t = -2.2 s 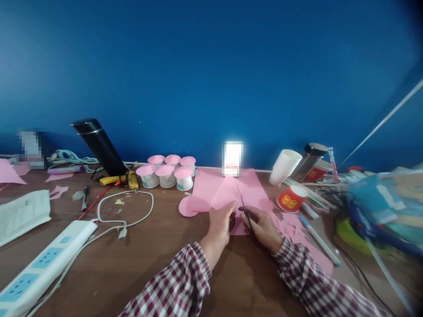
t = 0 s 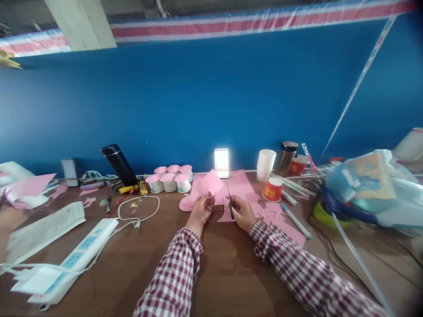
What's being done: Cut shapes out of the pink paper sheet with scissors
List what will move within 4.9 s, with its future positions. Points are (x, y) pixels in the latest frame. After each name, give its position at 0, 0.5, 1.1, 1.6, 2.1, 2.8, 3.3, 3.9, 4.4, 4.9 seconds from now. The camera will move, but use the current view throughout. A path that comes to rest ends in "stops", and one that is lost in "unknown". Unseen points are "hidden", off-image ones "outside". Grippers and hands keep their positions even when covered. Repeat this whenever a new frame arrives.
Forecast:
small pink paper piece: hidden (214, 186) (215, 188) (219, 200) (216, 194) (215, 187) (213, 185) (210, 182) (217, 185) (217, 185)

